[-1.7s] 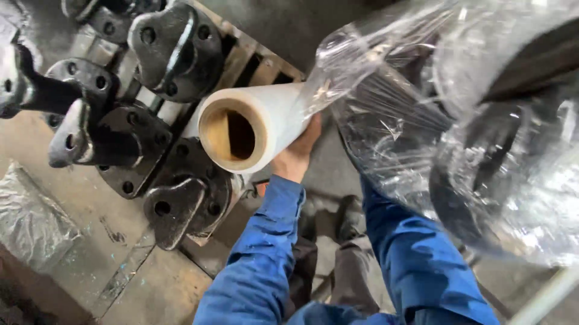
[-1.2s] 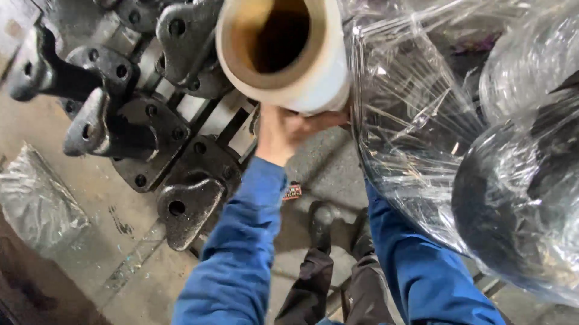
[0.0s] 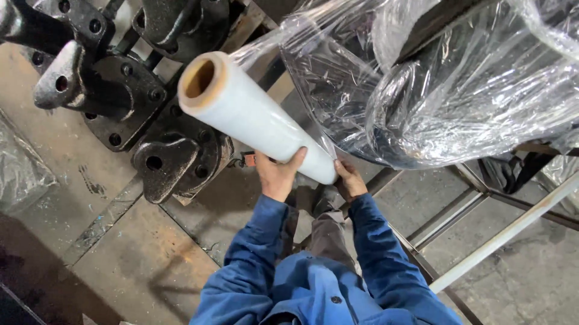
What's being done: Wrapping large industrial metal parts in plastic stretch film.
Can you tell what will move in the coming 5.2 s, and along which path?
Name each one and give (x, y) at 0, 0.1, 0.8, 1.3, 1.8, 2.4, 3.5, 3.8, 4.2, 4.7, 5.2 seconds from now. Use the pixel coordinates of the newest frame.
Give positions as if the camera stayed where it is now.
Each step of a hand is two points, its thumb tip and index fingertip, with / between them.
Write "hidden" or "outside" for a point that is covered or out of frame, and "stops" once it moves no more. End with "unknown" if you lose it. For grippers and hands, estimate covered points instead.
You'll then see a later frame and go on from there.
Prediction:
roll of clear stretch film: (258, 122) (250, 119) (265, 66) (221, 91) (226, 125) (241, 115) (351, 202) (327, 229) (395, 201) (389, 194) (397, 205)
left hand: (305, 152)/(273, 133) (293, 149)/(263, 128) (293, 106)/(273, 81) (257, 148)/(255, 113) (282, 146)/(266, 128) (298, 152)/(285, 138) (318, 209)/(301, 176) (310, 166)/(310, 133) (314, 177)/(299, 151) (273, 196)/(273, 196) (253, 217)/(258, 207)
right hand: (338, 162)/(330, 159) (332, 162)/(326, 157) (317, 157)/(325, 149) (278, 41)/outside (330, 150)/(333, 141) (364, 162)/(366, 154) (323, 216)/(338, 187) (317, 231)/(348, 197) (406, 223)/(410, 190) (464, 209)/(484, 187) (506, 211)/(520, 176)

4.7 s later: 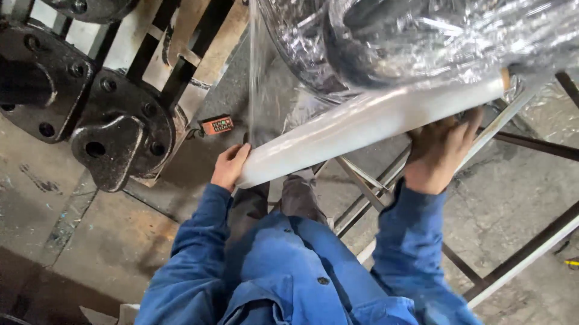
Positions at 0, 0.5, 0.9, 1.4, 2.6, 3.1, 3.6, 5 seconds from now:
roll of clear stretch film: (373, 125) (383, 133) (397, 129) (369, 146) (303, 210) (370, 202) (382, 176) (392, 182)
left hand: (248, 148)/(248, 148) (228, 173)/(233, 162) (248, 202)/(249, 183) (259, 214)/(262, 202) (119, 228)/(126, 205) (204, 257)/(212, 234) (228, 229)/(226, 212) (259, 181)/(269, 177)
right hand: (458, 125)/(475, 99) (507, 117)/(521, 76) (547, 84)/(526, 50) (490, 72)/(514, 51) (459, 268)/(491, 193) (540, 183)/(538, 155) (562, 155)/(560, 128) (529, 189)/(527, 183)

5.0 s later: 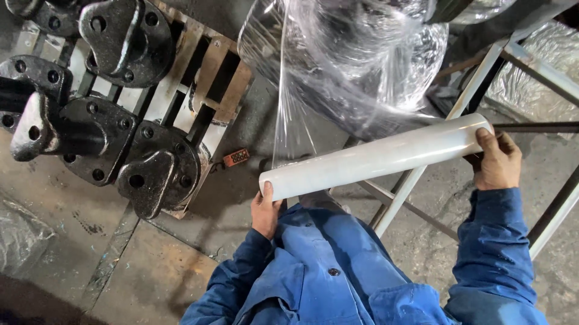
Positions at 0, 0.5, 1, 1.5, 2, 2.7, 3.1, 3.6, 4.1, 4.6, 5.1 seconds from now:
roll of clear stretch film: (375, 158) (372, 158) (350, 164) (364, 195) (374, 206) (386, 208) (381, 195) (357, 196) (334, 199) (299, 205) (270, 186)
left hand: (266, 187)/(275, 185) (250, 215)/(265, 208) (246, 226)/(258, 216) (257, 230)/(270, 223) (250, 223)/(255, 210) (252, 224)/(263, 210) (250, 210)/(258, 195) (240, 211)/(243, 199) (228, 202)/(226, 192) (209, 200)/(209, 186) (248, 179)/(252, 174)
right hand: (486, 132)/(483, 129) (491, 123)/(490, 126) (471, 104)/(451, 81) (482, 146)/(469, 126) (509, 162)/(493, 135) (514, 157)/(499, 129) (502, 148)/(486, 131) (459, 168)/(449, 155) (431, 188)/(427, 178) (407, 209)/(407, 181) (350, 223)/(360, 172)

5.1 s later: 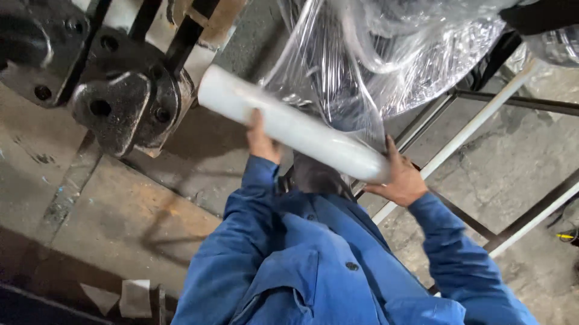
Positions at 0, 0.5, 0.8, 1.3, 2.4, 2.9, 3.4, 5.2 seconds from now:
roll of clear stretch film: (294, 126) (256, 69) (268, 40) (262, 129) (130, 56) (127, 94) (158, 54) (158, 54)
large film-wrapped black metal part: (403, 54) (403, 54) (403, 54) (403, 54) hidden hidden outside hidden
left hand: (255, 113)/(258, 108) (271, 73)/(250, 71) (287, 48)/(260, 46) (263, 117)/(245, 127) (139, 51)/(123, 61) (157, 50)/(129, 49) outside (215, 18)/(189, 27)
right hand: (364, 191)/(392, 136) (317, 167)/(333, 139) (300, 155)/(309, 135) (284, 166)/(291, 149) (332, 93)/(343, 73) unknown

